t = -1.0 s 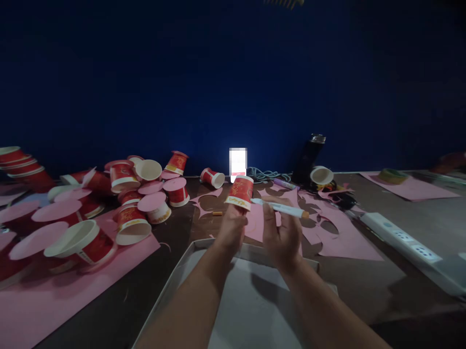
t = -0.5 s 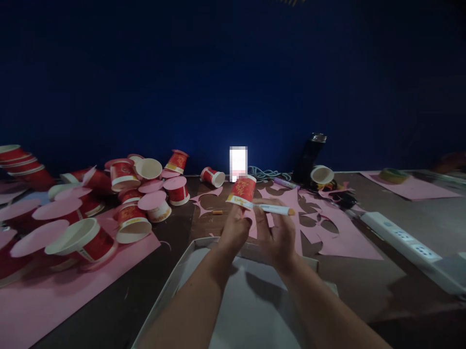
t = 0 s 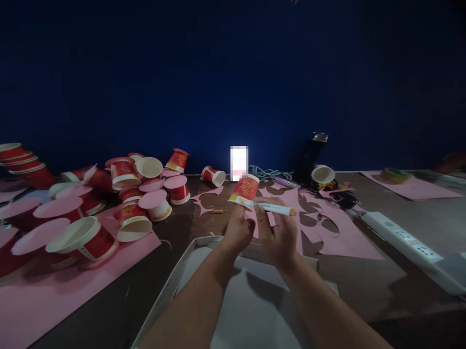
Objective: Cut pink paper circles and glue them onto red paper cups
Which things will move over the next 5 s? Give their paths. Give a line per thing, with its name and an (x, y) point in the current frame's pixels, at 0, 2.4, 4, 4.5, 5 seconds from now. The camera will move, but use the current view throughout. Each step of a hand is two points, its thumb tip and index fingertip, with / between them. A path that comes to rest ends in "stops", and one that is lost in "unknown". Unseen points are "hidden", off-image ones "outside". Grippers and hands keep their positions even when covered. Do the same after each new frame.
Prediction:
red paper cup: hidden (244, 191) (210, 184) (211, 190) (221, 188)
white and orange pen: (275, 208) (278, 206) (264, 206) (259, 209) (260, 208)
right hand: (258, 209)/(253, 203) (265, 205)/(260, 200) (256, 203)/(254, 191) (252, 206)/(249, 197) (252, 202)/(249, 197)

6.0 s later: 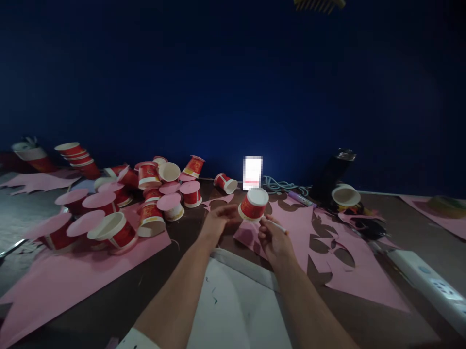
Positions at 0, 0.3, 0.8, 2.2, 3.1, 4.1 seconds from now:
red paper cup: (253, 206) (250, 210) (242, 212) (234, 213) stops
white and orange pen: (275, 225) (276, 226) (266, 221) (267, 217) (272, 226) (266, 222)
orange pen cap: (225, 221) (225, 221) hidden hidden (241, 214) (242, 221)
left hand: (232, 218)/(236, 207) (220, 215)/(224, 207) (223, 224)/(221, 221) (223, 211)/(221, 203) (240, 216)/(243, 210) (244, 221)/(246, 222)
right hand: (262, 219)/(267, 216) (263, 220)/(268, 217) (254, 217)/(260, 216) (260, 212)/(263, 203) (265, 222)/(258, 216) (260, 218)/(255, 229)

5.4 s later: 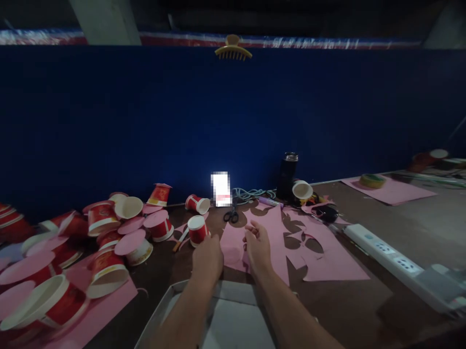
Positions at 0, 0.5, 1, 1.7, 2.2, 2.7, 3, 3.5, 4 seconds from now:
black-handled scissors: (232, 214) (239, 217) (247, 220) (246, 226) (246, 224) (245, 223) (243, 225) stops
pink paper sheet: (262, 242) (262, 242) (262, 242) (262, 242) (266, 242) (261, 234) (266, 245) (274, 248) (275, 248)
left hand: (218, 241)/(219, 242) (239, 221)/(236, 213) (248, 221)/(247, 218) (232, 243)/(220, 235) (240, 236)/(236, 240) (237, 241)/(234, 240) (239, 245)/(241, 241) (249, 264)/(243, 267) (249, 266)/(248, 259)
right hand: (247, 230)/(251, 222) (248, 228)/(249, 221) (248, 220)/(244, 219) (241, 222)/(244, 220) (240, 223)/(243, 217) (236, 225)/(241, 218) (235, 226)/(238, 220) (232, 228)/(236, 220) (231, 228)/(234, 222)

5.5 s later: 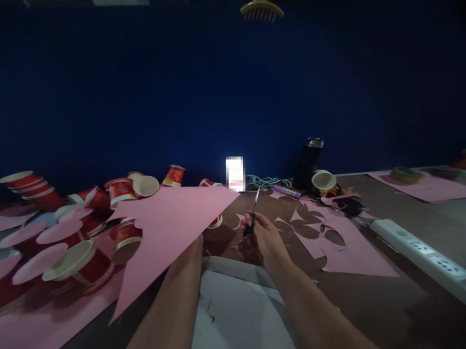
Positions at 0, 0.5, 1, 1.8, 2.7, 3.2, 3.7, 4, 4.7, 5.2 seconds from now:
black-handled scissors: (253, 215) (260, 215) (271, 213) (243, 219) (247, 219) (236, 272) (257, 209) (244, 219) (238, 227) (238, 221)
pink paper sheet: hidden hidden (239, 200) (203, 189) (209, 197) (221, 204) (198, 177) (191, 190) (197, 193) (204, 200)
right hand: (246, 214)/(247, 213) (250, 212)/(256, 210) (265, 206)/(268, 211) (239, 217)/(236, 218) (250, 220)/(239, 216) (242, 279)/(229, 273) (259, 207)/(249, 207) (243, 217)/(237, 217) (236, 223)/(230, 226) (234, 224)/(229, 216)

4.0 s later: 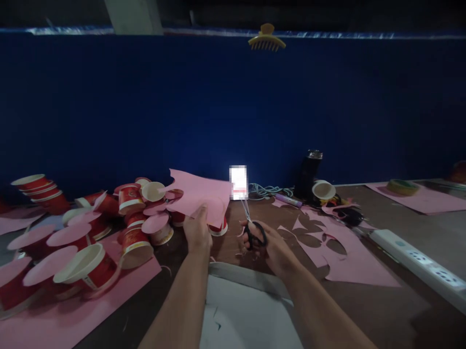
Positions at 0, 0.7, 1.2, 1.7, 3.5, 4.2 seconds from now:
black-handled scissors: (250, 225) (245, 233) (244, 227) (240, 225) stops
pink paper sheet: (202, 196) (207, 200) (213, 207) (214, 208) stops
left hand: (208, 204)/(200, 197) (209, 202)/(210, 193) (212, 206)/(214, 196) (214, 208)/(215, 198) (218, 209)/(215, 202) (220, 210)/(218, 204)
right hand: (250, 223)/(243, 223) (243, 229)/(236, 232) (241, 229)/(235, 222) (237, 232)/(233, 223) (236, 234)/(233, 225) (237, 231)/(234, 228)

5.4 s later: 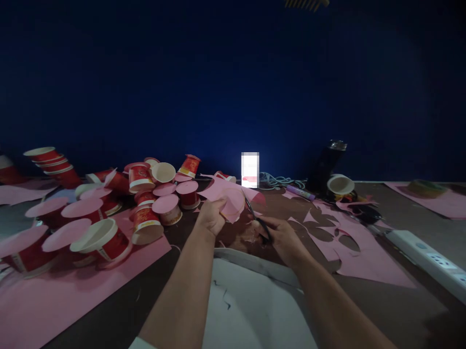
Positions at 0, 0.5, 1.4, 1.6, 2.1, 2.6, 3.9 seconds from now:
left hand: (229, 196)/(227, 186) (228, 198)/(227, 189) (231, 202)/(231, 190) (231, 202)/(231, 191) (229, 198)/(228, 192) (232, 200)/(232, 194) (232, 203)/(234, 196)
right hand: (253, 221)/(247, 218) (252, 224)/(246, 221) (255, 223)/(259, 236) (254, 223)/(253, 232) (252, 227)/(246, 227) (254, 225)/(254, 234) (256, 230)/(256, 236)

